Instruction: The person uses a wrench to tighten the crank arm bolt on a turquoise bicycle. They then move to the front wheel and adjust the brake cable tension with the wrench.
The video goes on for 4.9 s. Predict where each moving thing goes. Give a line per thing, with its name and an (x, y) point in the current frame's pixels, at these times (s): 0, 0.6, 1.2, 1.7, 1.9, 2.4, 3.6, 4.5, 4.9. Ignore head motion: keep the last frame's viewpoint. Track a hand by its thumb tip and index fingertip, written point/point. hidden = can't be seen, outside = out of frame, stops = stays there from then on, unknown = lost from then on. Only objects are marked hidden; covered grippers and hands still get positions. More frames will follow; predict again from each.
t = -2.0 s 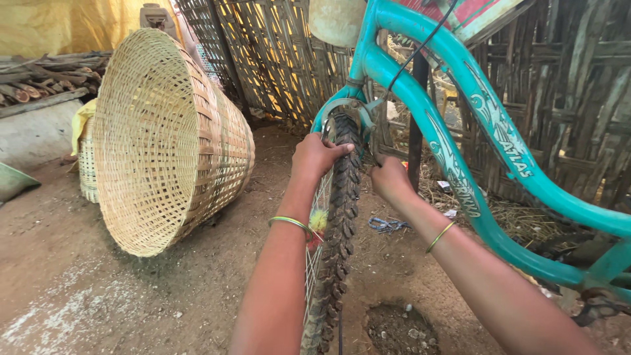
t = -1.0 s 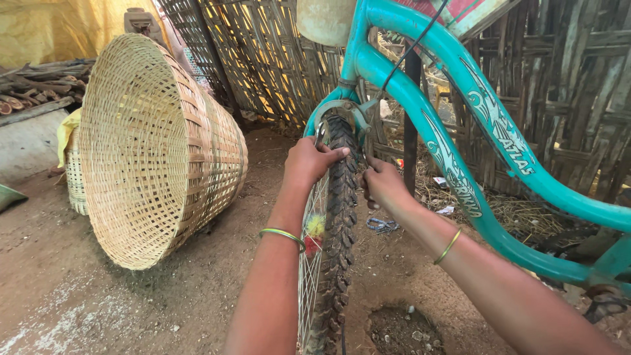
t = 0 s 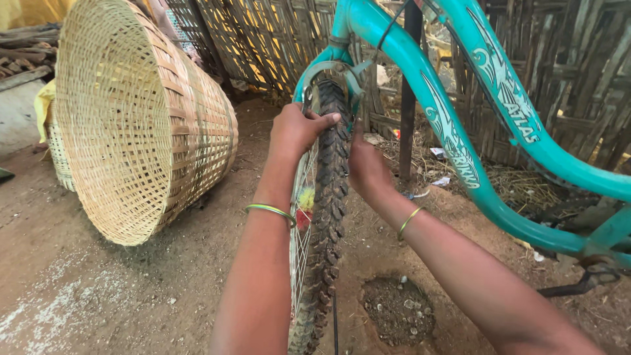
right hand: (362, 164)/(365, 126) (364, 142)/(361, 119) (367, 141)/(364, 143) (356, 138)/(354, 132) (358, 143)/(360, 132) (357, 163)/(354, 147) (361, 137)/(356, 141) (360, 159)/(359, 131) (364, 146)/(367, 153)

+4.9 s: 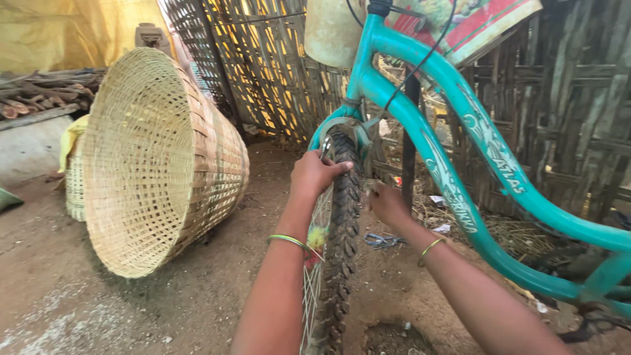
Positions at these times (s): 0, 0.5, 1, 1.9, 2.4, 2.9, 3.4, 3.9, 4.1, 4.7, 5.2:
dark metal ring spanner: hidden (390, 161) (383, 158) (388, 160) (386, 162) (383, 162) (378, 165) stops
right hand: (370, 194)/(372, 200) (389, 166)/(389, 155) (387, 164)/(381, 150) (388, 164)/(384, 152) (381, 165)/(380, 161) (378, 164)/(381, 158) (379, 164)/(380, 164) (374, 162)/(370, 173) (375, 165)/(369, 176) (378, 168)/(378, 171) (378, 166)/(381, 171)

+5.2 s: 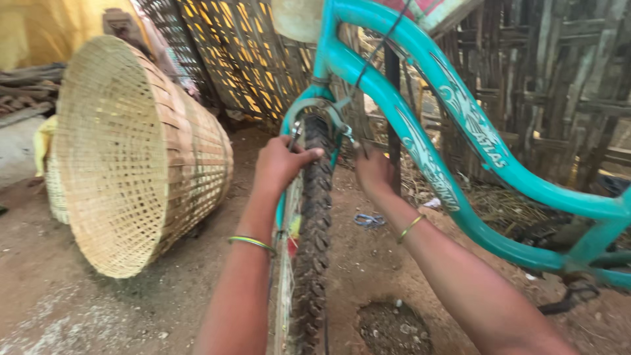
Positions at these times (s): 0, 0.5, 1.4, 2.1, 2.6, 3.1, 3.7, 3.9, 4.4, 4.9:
silver open-end wrench: (294, 137) (295, 139) (305, 137) (312, 136) stops
dark metal ring spanner: (358, 145) (347, 148) (380, 136) (372, 134) (368, 136) (374, 140) (372, 142) (372, 142) (365, 142) (364, 143)
left hand: (321, 155)/(297, 160) (320, 161)/(295, 161) (328, 154)/(304, 156) (334, 153)/(309, 156) (333, 154)/(309, 157) (333, 154)/(309, 157) stops
right hand: (357, 145)/(361, 149) (347, 150)/(341, 157) (376, 140)/(380, 134) (370, 138)/(374, 134) (368, 141)/(371, 136) (373, 147)/(375, 138) (373, 146)/(374, 136) (372, 147)/(372, 137) (364, 146)/(368, 144) (361, 141)/(366, 152)

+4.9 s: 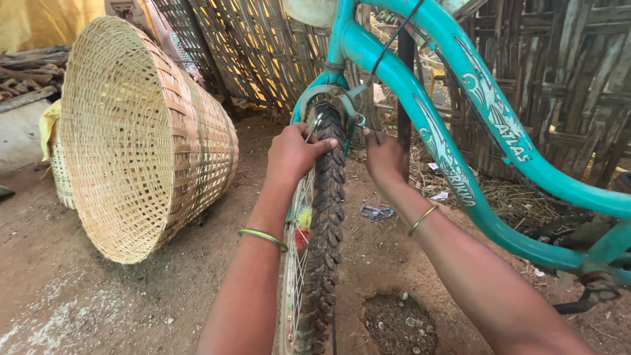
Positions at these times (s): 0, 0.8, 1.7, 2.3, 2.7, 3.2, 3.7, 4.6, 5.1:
silver open-end wrench: (314, 127) (304, 133) (279, 133) (280, 135) (294, 131) (294, 106) (288, 132) (249, 108) (373, 75)
dark metal ring spanner: (369, 132) (366, 134) (371, 134) (355, 160) (343, 166) (337, 169) (336, 171) (362, 146) (376, 136)
left hand: (335, 145)/(308, 148) (329, 152)/(306, 151) (281, 134)/(280, 141) (283, 132)/(279, 131) (294, 130)/(294, 131) (297, 122)/(299, 119) (287, 135)/(287, 134) (254, 117)/(256, 114) (382, 80)/(404, 81)
right hand: (366, 129)/(370, 141) (363, 134)/(363, 147) (367, 135)/(373, 148) (350, 158)/(347, 152) (345, 175)/(335, 154) (341, 178)/(330, 158) (339, 179)/(329, 159) (364, 152)/(358, 140) (390, 101)/(372, 101)

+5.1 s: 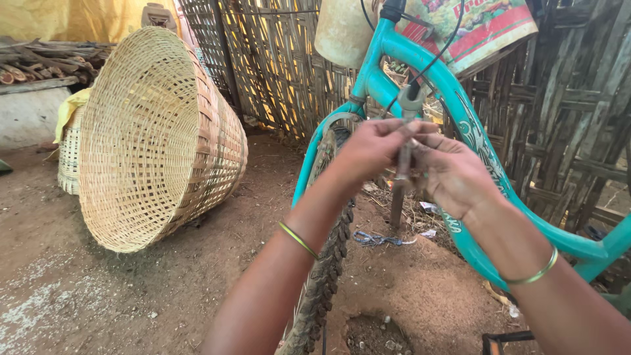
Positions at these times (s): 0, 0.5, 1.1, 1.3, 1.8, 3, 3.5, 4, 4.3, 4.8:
silver open-end wrench: (409, 118) (417, 108) (402, 132) (366, 158) (356, 176) (353, 178) stops
dark metal ring spanner: (403, 166) (417, 145) (303, 115) (293, 144) (312, 147) hidden (321, 152) stops
left hand: (418, 123)/(433, 126) (420, 116)/(430, 113) (310, 118)/(294, 81) (296, 146)/(297, 145) (310, 157)/(310, 140) (318, 161)/(313, 160) (314, 160)/(313, 158) (316, 165)/(315, 163) (325, 161)/(319, 159) (325, 155)/(318, 170)
right hand: (419, 140)/(404, 138) (403, 142)/(400, 137) (398, 149)/(388, 144) (378, 174)/(369, 153) (381, 197)/(353, 161) (378, 200)/(352, 165) stops

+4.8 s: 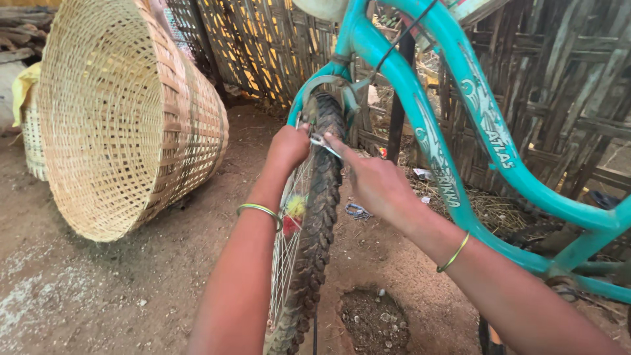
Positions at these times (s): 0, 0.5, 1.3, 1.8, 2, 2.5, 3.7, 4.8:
silver open-end wrench: (329, 149) (329, 147) (328, 153) (325, 148) (325, 149) (324, 148) (316, 154) (318, 150)
dark metal ring spanner: (299, 121) (299, 123) (278, 111) (290, 123) (292, 123) hidden (271, 103) hidden
left hand: (306, 124)/(300, 142) (306, 126)/(301, 139) (275, 114)/(275, 127) (289, 129)/(282, 135) (288, 129)/(284, 133) (294, 129)/(293, 135) (265, 102)/(258, 108) (278, 116)/(280, 121)
right hand: (359, 176)/(329, 134) (355, 173)/(326, 134) (353, 175)/(323, 137) (353, 173)/(324, 135) (353, 173)/(324, 135) (357, 176)/(323, 137) (347, 177)/(314, 137) (351, 177)/(317, 134)

